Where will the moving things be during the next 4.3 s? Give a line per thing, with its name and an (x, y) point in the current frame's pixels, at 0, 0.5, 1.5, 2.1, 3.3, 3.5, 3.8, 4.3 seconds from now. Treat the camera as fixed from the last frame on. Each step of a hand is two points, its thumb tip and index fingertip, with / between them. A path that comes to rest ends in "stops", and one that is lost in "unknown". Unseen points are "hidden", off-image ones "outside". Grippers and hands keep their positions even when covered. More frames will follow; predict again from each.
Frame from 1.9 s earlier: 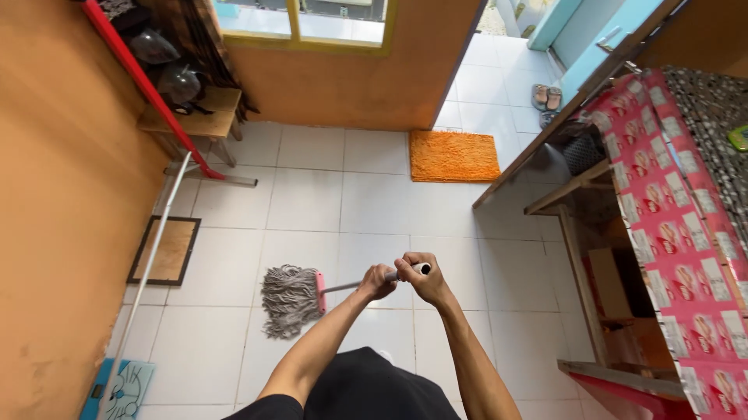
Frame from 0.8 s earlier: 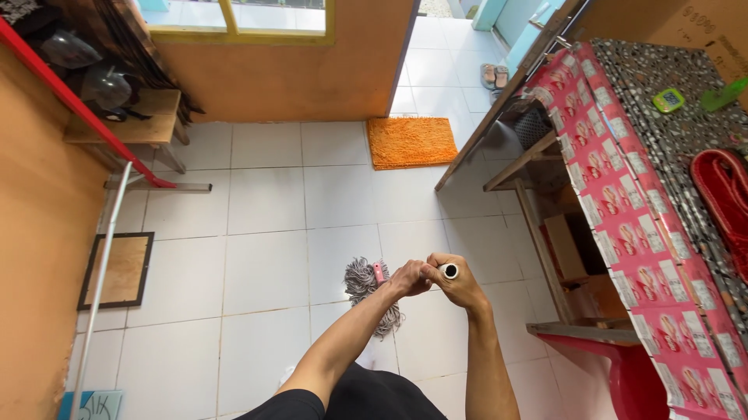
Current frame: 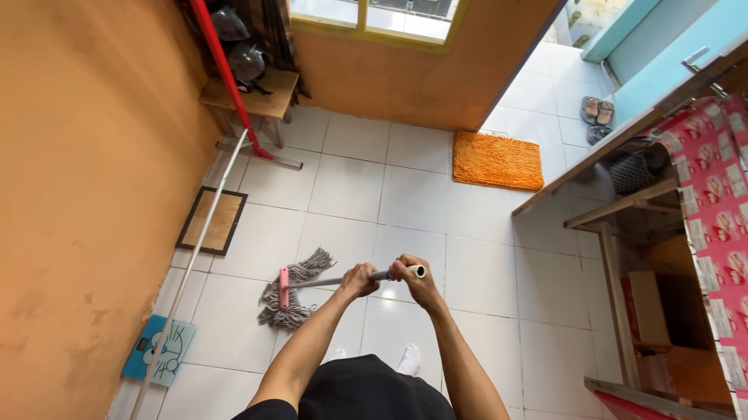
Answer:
string mop with gray handle and pink clamp: (294, 286) (271, 305) (428, 333) (502, 329) (258, 347) (243, 354) (243, 361) (300, 382)
left hand: (373, 279)/(373, 283) (348, 297)/(347, 301) (490, 325)/(495, 326) (548, 334)/(543, 332) (351, 332)/(352, 333) (336, 343)/(340, 343) (339, 354)/(341, 351) (389, 370)/(389, 372)
right hand: (394, 262)/(399, 275) (363, 284)/(369, 300) (527, 319)/(539, 340) (571, 326)/(583, 346) (368, 332)/(374, 347) (351, 343)/(357, 360) (352, 363)/(356, 378) (406, 389)/(413, 406)

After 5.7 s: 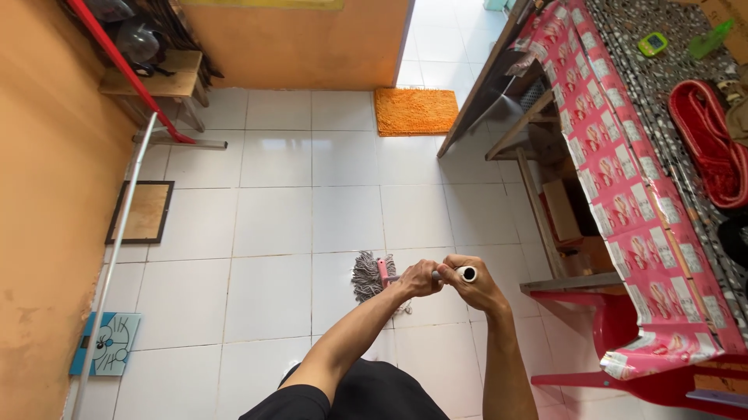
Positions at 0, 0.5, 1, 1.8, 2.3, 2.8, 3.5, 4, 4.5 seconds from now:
string mop with gray handle and pink clamp: (382, 276) (258, 304) (135, 355) (131, 376) (250, 359) (357, 340) (356, 357) (223, 402) outside
left hand: (441, 282)/(438, 283) (346, 290)/(344, 292) (251, 320)/(253, 317) (249, 341)/(250, 345) (340, 332)/(341, 333) (423, 331)/(420, 327) (424, 342)/(421, 344) (319, 357)/(321, 357) (225, 386)/(225, 388)
right hand: (438, 265)/(448, 282) (341, 278)/(352, 291) (233, 312)/(246, 326) (245, 336)/(256, 354) (337, 331)/(346, 349) (402, 331)/(416, 352) (422, 349)/(431, 360) (308, 364)/(324, 379) (197, 397)/(217, 409)

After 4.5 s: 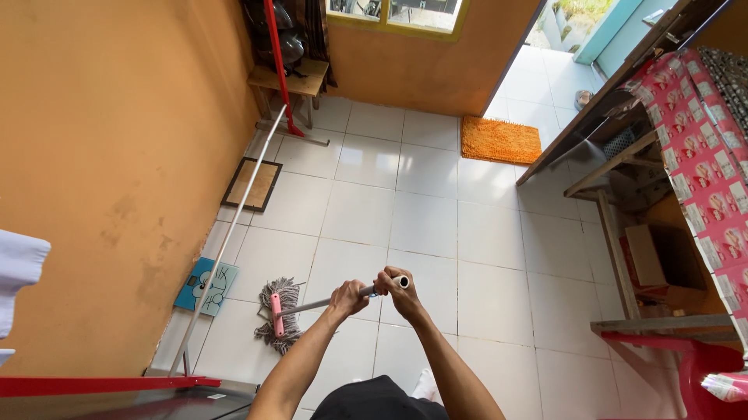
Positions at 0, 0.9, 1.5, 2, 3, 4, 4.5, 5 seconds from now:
string mop with gray handle and pink clamp: (284, 313) (352, 327) (483, 338) (524, 340) (303, 356) (408, 360) (522, 363) (523, 366)
left hand: (363, 296)/(362, 299) (423, 322)/(423, 325) (537, 343)/(538, 341) (564, 349)/(563, 351) (367, 348)/(368, 352) (465, 358)/(474, 365) (558, 380)/(548, 381) (553, 383)/(547, 385)
right hand: (379, 271)/(389, 287) (447, 307)/(460, 325) (570, 325)/(584, 348) (592, 338)/(605, 356) (385, 339)/(390, 354) (492, 353)/(503, 374) (585, 375)/(597, 396) (596, 379)/(604, 398)

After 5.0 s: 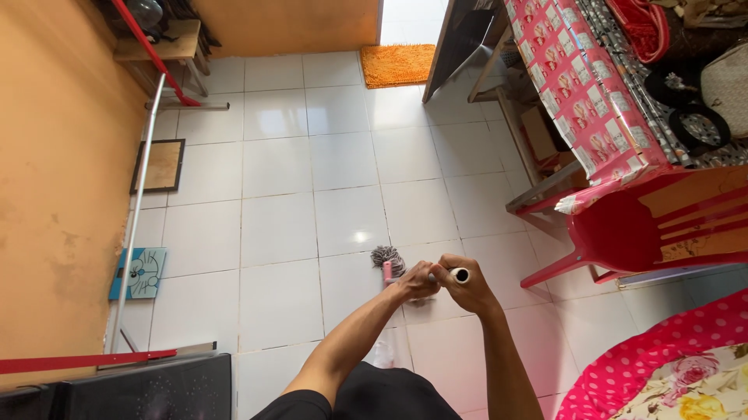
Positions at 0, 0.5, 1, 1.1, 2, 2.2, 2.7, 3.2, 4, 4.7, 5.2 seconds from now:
string mop with gray handle and pink clamp: (390, 273) (241, 305) (194, 313) (197, 312) (387, 254) (404, 243) (330, 230) (203, 241) (270, 227) (392, 190) (336, 195)
left hand: (433, 280)/(428, 284) (315, 296)/(326, 297) (265, 304)/(272, 307) (273, 298)/(281, 303) (436, 263)/(429, 266) (444, 264)/(433, 264) (379, 230)/(392, 233) (267, 235)/(276, 237) (333, 224)/(337, 222) (432, 210)/(426, 212) (389, 205)/(393, 207)
right hand: (432, 265)/(444, 280) (316, 280)/(320, 294) (250, 295)/(257, 309) (258, 289)/(264, 302) (418, 241)/(432, 260) (419, 232)/(432, 248) (377, 203)/(386, 219) (259, 210)/(269, 223) (315, 194)/(327, 207) (404, 170)/(409, 181) (374, 173)/(388, 187)

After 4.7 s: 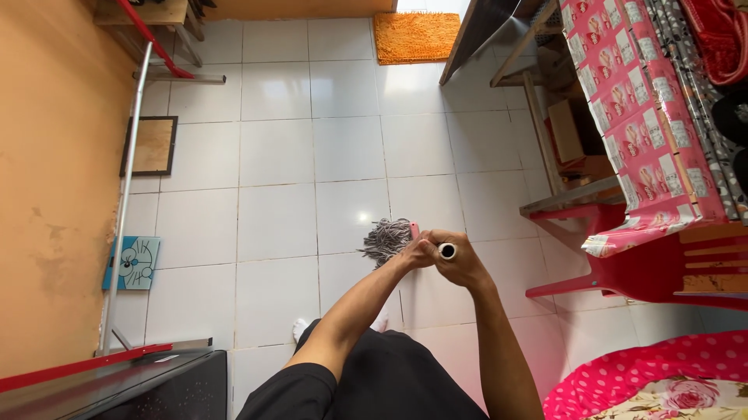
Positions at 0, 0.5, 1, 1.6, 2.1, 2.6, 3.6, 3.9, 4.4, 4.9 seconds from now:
string mop with gray handle and pink clamp: (401, 238) (337, 246) (187, 260) (148, 269) (281, 266) (384, 260) (200, 288) (143, 298) (148, 300) (253, 286)
left hand: (444, 250)/(437, 251) (396, 251)/(401, 252) (277, 262)/(285, 260) (248, 259)/(257, 263) (351, 253)/(354, 250) (447, 257)/(446, 251) (300, 268)/(300, 273) (256, 277)/(261, 279) (256, 276)/(254, 284) (338, 259)/(347, 259)
right hand: (419, 240)/(424, 250) (383, 241)/(399, 256) (264, 253)/(272, 266) (224, 252)/(234, 267) (317, 247)/(333, 262) (424, 246)/(434, 263) (297, 257)/(310, 273) (253, 267)/(266, 281) (243, 269)/(257, 283) (325, 252)/(338, 268)

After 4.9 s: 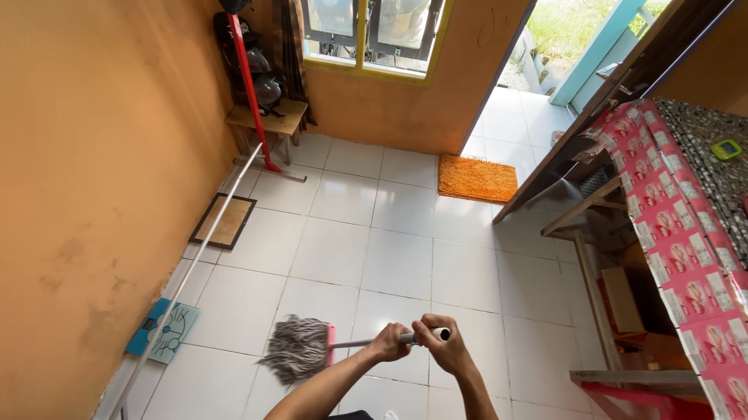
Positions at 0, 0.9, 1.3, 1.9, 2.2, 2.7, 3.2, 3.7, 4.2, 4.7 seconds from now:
string mop with gray handle and pink clamp: (327, 345) (419, 331) (333, 314) (230, 306) (235, 308) (310, 317) (419, 322) (421, 349) (312, 290) (253, 279)
left hand: (405, 342)/(413, 344) (471, 345)/(470, 347) (407, 323)/(405, 328) (314, 326)/(317, 328) (324, 322)/(325, 328) (389, 320)/(386, 326) (471, 332)/(473, 330) (458, 332)/(448, 332) (383, 303)/(384, 305) (336, 299)/(337, 301)
right hand: (414, 321)/(423, 341) (479, 321)/(484, 339) (424, 298)/(431, 314) (327, 308)/(330, 324) (338, 303)/(341, 320) (402, 292)/(409, 311) (462, 297)/(475, 317) (453, 306)/(468, 321) (388, 279)/(397, 296) (347, 274)/(353, 292)

